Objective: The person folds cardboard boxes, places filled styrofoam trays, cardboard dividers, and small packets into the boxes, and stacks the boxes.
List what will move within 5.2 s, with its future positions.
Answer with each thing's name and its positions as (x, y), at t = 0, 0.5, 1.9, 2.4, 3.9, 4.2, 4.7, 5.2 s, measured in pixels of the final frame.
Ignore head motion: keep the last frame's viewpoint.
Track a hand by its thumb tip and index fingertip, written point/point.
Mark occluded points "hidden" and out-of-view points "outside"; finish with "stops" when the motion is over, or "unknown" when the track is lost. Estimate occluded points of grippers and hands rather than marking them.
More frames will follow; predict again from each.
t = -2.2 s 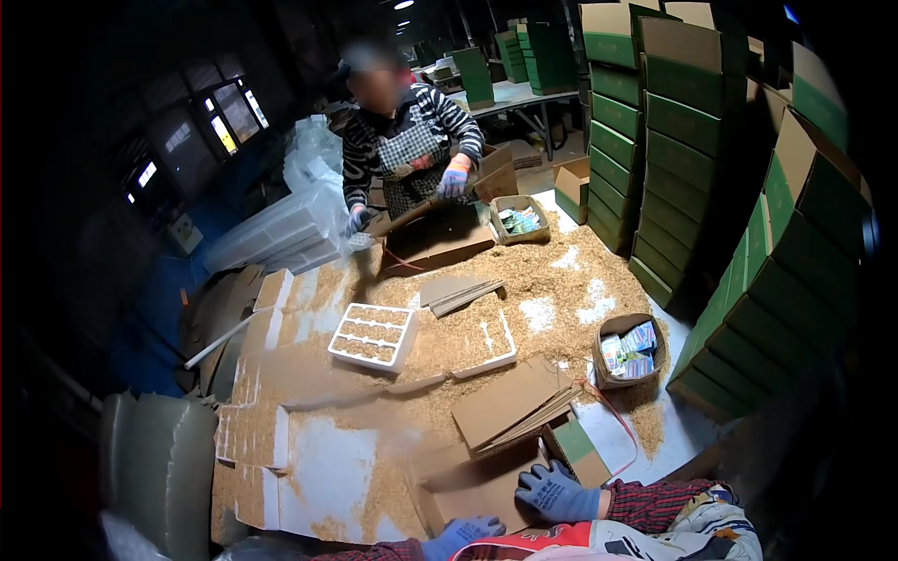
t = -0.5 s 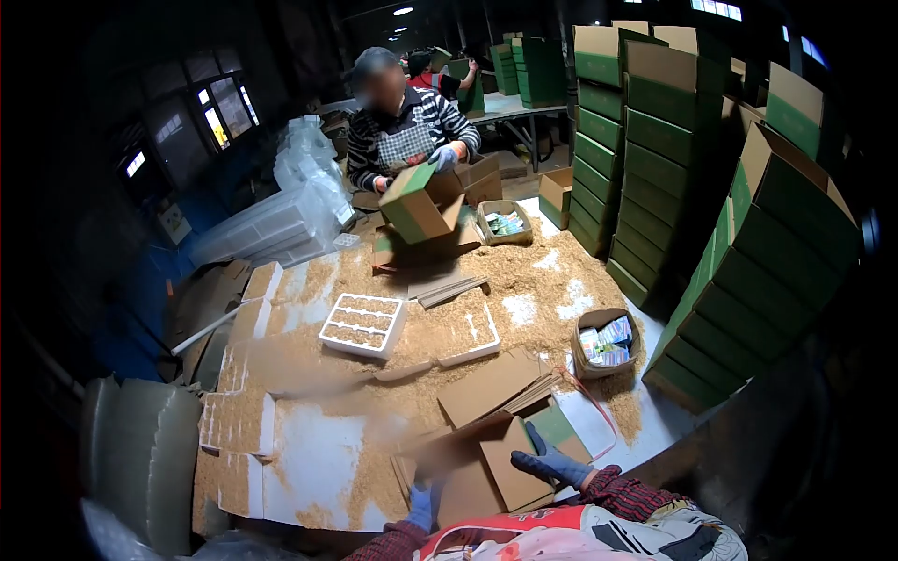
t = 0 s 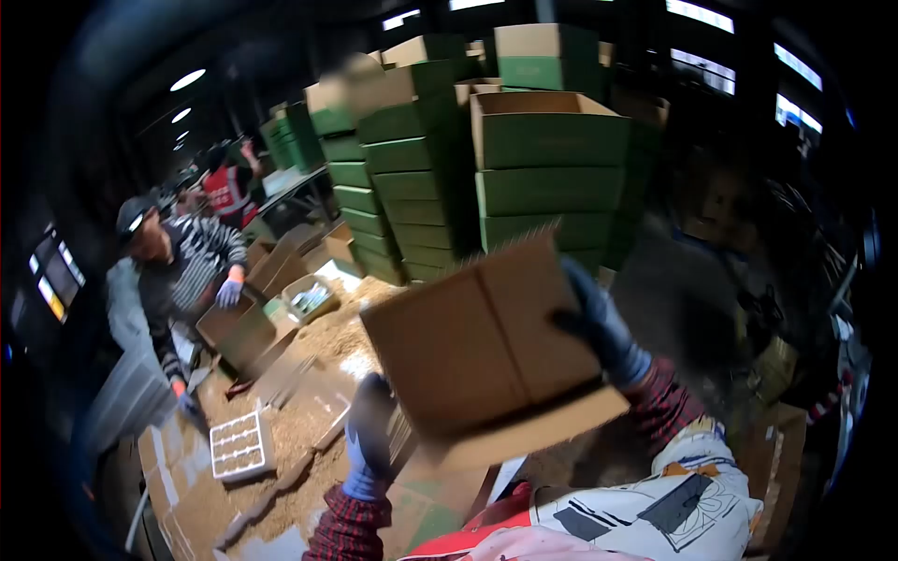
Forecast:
green and brown cardboard box: (491, 351) (626, 59) hidden hidden (465, 101) stops
tall stack of green boxes: (544, 189) (560, 215) (500, 195) (490, 193) (480, 226) stops
green and brown cardboard box: (428, 505) (428, 505) (428, 505) (428, 505) (355, 439) (364, 487) (394, 481) (384, 503)
left hand: (382, 404)/(377, 378) (522, 156)/(495, 135) (511, 124)/(501, 102) (490, 283)/(474, 250) (332, 537)/(321, 527) (306, 530)/(341, 522) (393, 524)/(385, 506) (330, 516)/(309, 501)
right hand: (558, 317)/(561, 268) (685, 70)/(675, 57) (538, 280)/(532, 280) (513, 282)/(498, 283) (456, 376)/(450, 360) (409, 422)/(402, 403) (368, 426)/(386, 395) (392, 481)/(382, 445)

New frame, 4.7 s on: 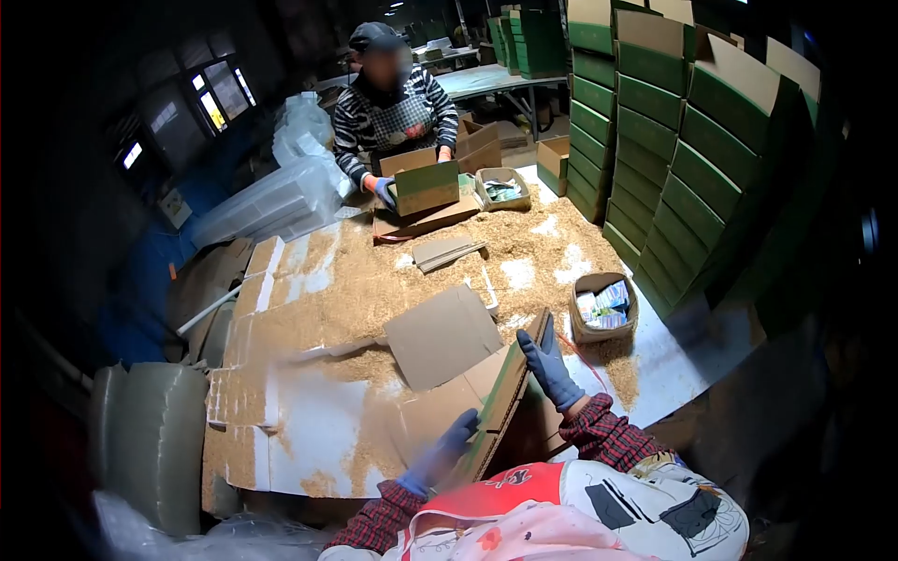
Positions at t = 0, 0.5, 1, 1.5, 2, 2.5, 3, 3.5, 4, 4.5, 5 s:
green and brown cardboard box: (505, 400) (483, 415) (487, 417) (452, 427) (480, 425) (489, 421) (481, 420) (494, 413) (469, 423) (461, 422) (495, 409)
filled white styrofoam tray: (246, 456) (246, 456) (246, 456) (246, 456) (246, 456) (284, 466) (347, 437) stops
filled white styrofoam tray: (222, 396) (222, 396) (222, 396) (222, 396) (222, 396) (222, 396) (220, 398) (251, 432) (272, 451) (263, 451) (280, 443)
filled white styrofoam tray: (253, 396) (253, 396) (253, 396) (253, 396) (253, 396) (253, 396) (253, 396) (269, 396) (293, 399) stops
left hand: (472, 437)/(474, 415) (424, 399)/(412, 374) (509, 411)/(511, 399) (416, 428)/(411, 399) (297, 453)/(274, 444) (315, 481)/(302, 470) (247, 396)/(232, 397) (274, 431)/(263, 427) (285, 460)/(303, 456) (251, 462)/(275, 455) (276, 482)/(276, 469)
right hand: (517, 336)/(544, 316) (507, 400)/(517, 361) (554, 448)/(545, 389) (561, 370)/(532, 353) (524, 375)/(520, 359) (538, 374)/(540, 357) (533, 378)/(537, 360) (544, 374)/(548, 359) (527, 378)/(528, 367) (509, 382)/(512, 373) (519, 374)/(533, 352)

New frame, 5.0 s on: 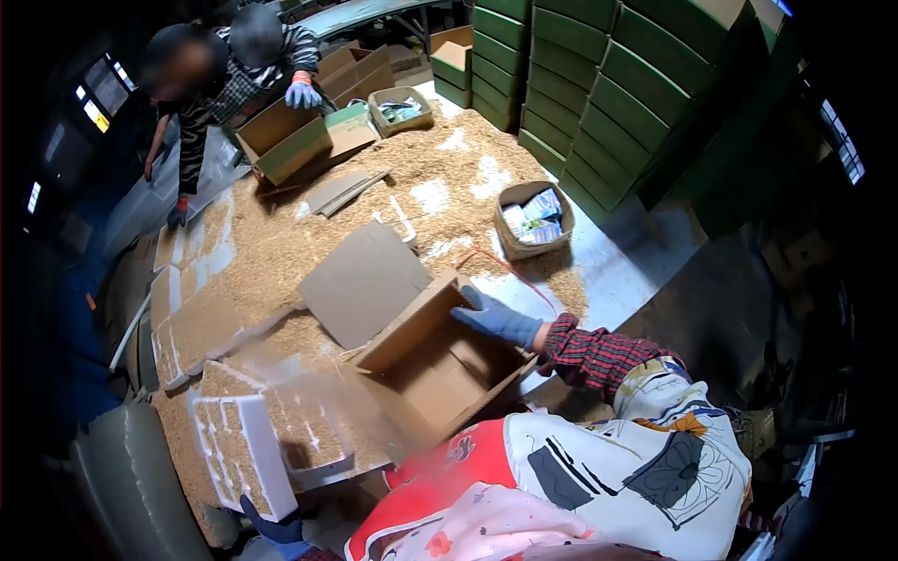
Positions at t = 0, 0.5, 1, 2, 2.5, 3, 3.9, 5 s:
green and brown cardboard box: (442, 362) (474, 345) (455, 340) (451, 355) (437, 359) (454, 362) (436, 369) (626, 271)
filled white styrofoam tray: (239, 456) (407, 385) (432, 366) (439, 368) (439, 368) hidden hidden hidden
small printed packet: hidden hidden hidden (535, 206) (439, 344) hidden hidden hidden
cardboard divider sheet: (365, 283) (365, 283) (365, 283) (365, 283) (367, 280) (419, 347) (441, 380) (636, 264)
left hand: (252, 503)/(246, 487) (365, 427)/(377, 412) (413, 396)/(399, 399) (372, 335)/(354, 314) (341, 301)/(319, 269) (421, 401)/(434, 375) (408, 389)/(386, 383) (404, 415)/(361, 410)
right hand: (458, 313)/(467, 283) (464, 302)/(451, 290) (469, 300)/(461, 292) (534, 215)/(528, 202) (489, 349)/(496, 299) (499, 320)/(497, 303) (466, 341)/(477, 310) (504, 332)/(517, 302)

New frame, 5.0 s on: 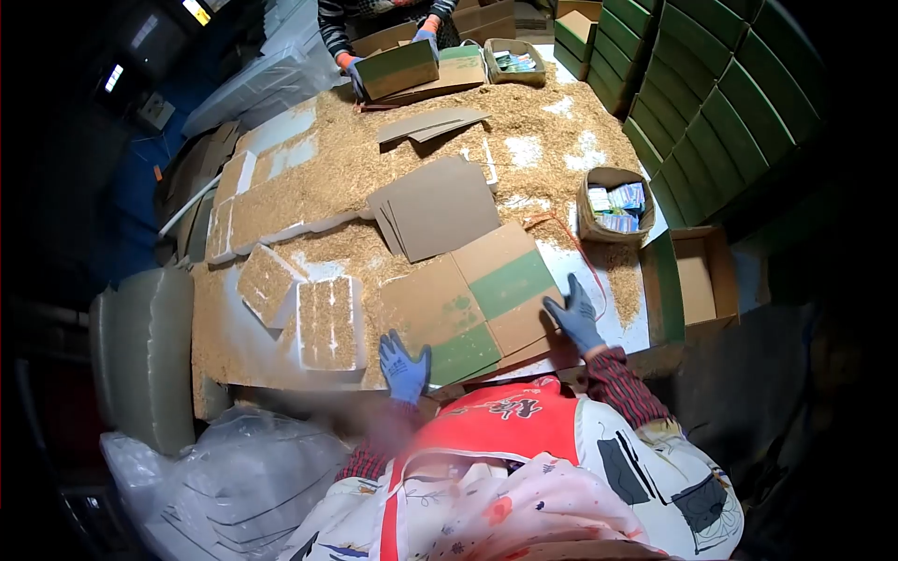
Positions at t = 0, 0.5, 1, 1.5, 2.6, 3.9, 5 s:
green and brown cardboard box: (470, 306) (470, 306) (549, 245) (512, 325) (468, 311) (474, 320) (505, 311)
filled white styrofoam tray: (327, 324) (327, 324) (327, 324) (327, 324) (327, 324) (317, 299) (468, 311)
left hand: (428, 348)/(389, 330) (421, 337)/(393, 320) (421, 322)/(389, 296) (465, 392)/(466, 352) (455, 324)/(465, 299) (308, 326)/(324, 338) (423, 325)/(412, 298)
right hand: (552, 302)/(573, 279) (573, 284)/(591, 267) (661, 238)/(661, 218) (533, 241)/(573, 210) (541, 302)/(553, 271) (521, 271)/(525, 257) (531, 252)/(524, 248)

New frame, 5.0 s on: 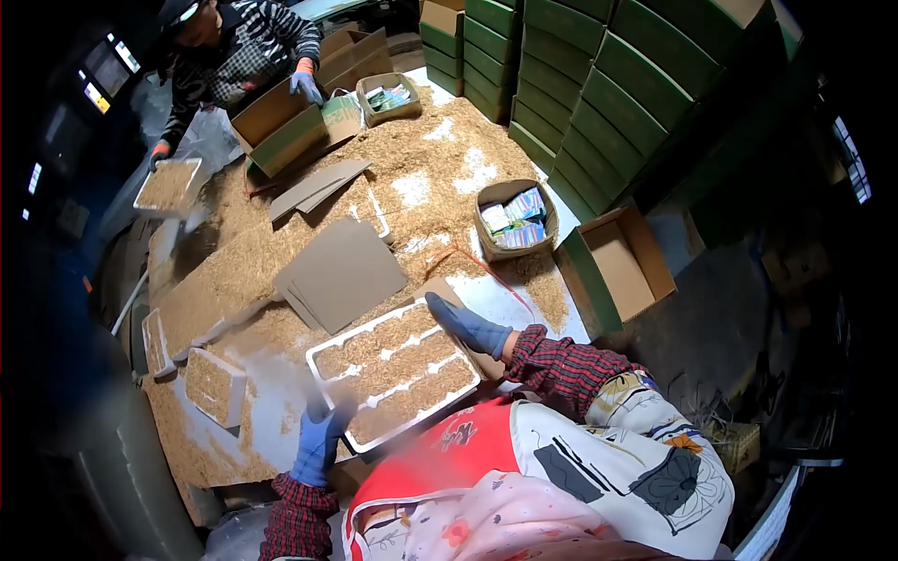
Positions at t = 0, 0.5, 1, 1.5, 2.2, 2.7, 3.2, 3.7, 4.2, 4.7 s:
green and brown cardboard box: (617, 269) (617, 269) (617, 269) (617, 269) (617, 269) (617, 269) (617, 269) (617, 272) (591, 297) (591, 297)
green and brown cardboard box: (428, 362) (392, 372) (392, 372) (383, 374) (393, 375) (401, 372) (537, 354) (712, 334) (626, 259) (632, 261)
green and brown cardboard box: (449, 325) (449, 325) (449, 325) (449, 325) (449, 325) (449, 325) (449, 325) (449, 325) (449, 325) (402, 372)
small printed packet: hidden (511, 207) (514, 213) (384, 350) hidden hidden hidden hidden hidden hidden
cardboard divider sheet: (344, 273) (344, 273) (344, 273) (344, 276) (381, 381) (398, 381) (549, 378) (708, 348) (635, 267) (635, 267)
left hand: (350, 406)/(335, 380) (377, 406)/(343, 388) (321, 301)/(307, 282) (307, 290)/(297, 277) (391, 431)/(388, 426) (336, 392)/(341, 382) (448, 341)/(451, 323) (622, 310)/(621, 298) (533, 262)/(533, 257) (370, 407)/(337, 403)
right hand: (432, 304)/(428, 297) (506, 208)/(509, 199) (528, 216)/(527, 212) (416, 383)/(403, 358) (413, 400)/(414, 384) (434, 334)/(443, 315) (590, 349)/(594, 321) (710, 375)/(711, 369) (653, 290)/(647, 288) (477, 347)/(486, 314)

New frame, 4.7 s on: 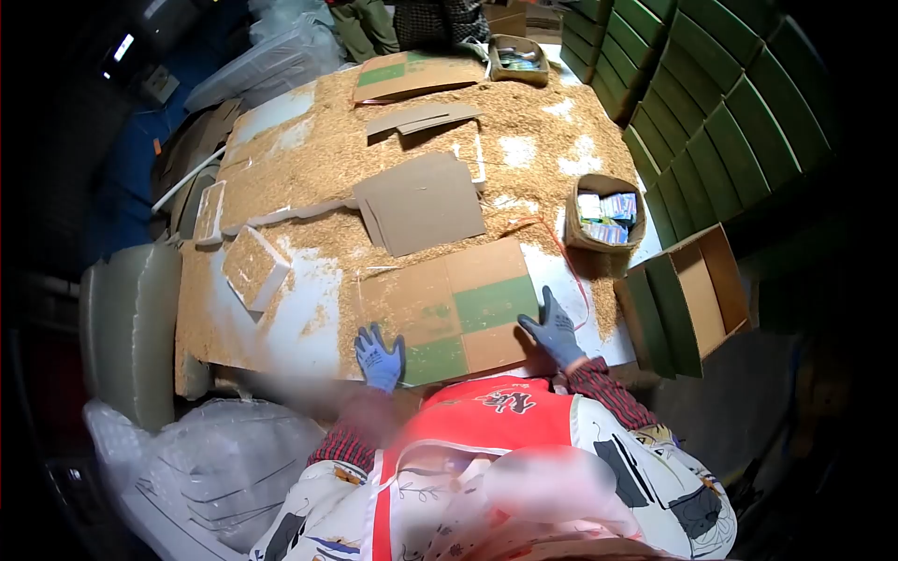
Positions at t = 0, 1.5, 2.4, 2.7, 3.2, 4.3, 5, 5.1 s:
green and brown cardboard box: (452, 311) (401, 318) (382, 280) (449, 310) (445, 302) (442, 311) (477, 328) (479, 335)
filled white styrofoam tray: (254, 269) (254, 269) (254, 269) (254, 269) (277, 304) (294, 341) (416, 300) (421, 299)
left hand: (399, 339)/(370, 323) (369, 269)/(345, 247) (338, 257)/(360, 244) (340, 271)/(328, 261) (290, 347)/(278, 338) (267, 378)/(282, 362) (349, 314)/(362, 305) (360, 309)/(372, 303)
right hand: (528, 319)/(547, 293) (479, 301)/(484, 267) (509, 275)/(500, 240) (502, 270)/(507, 255) (504, 269)/(521, 257) (502, 272)/(511, 255) (492, 261)/(493, 246) (494, 265)/(494, 247)

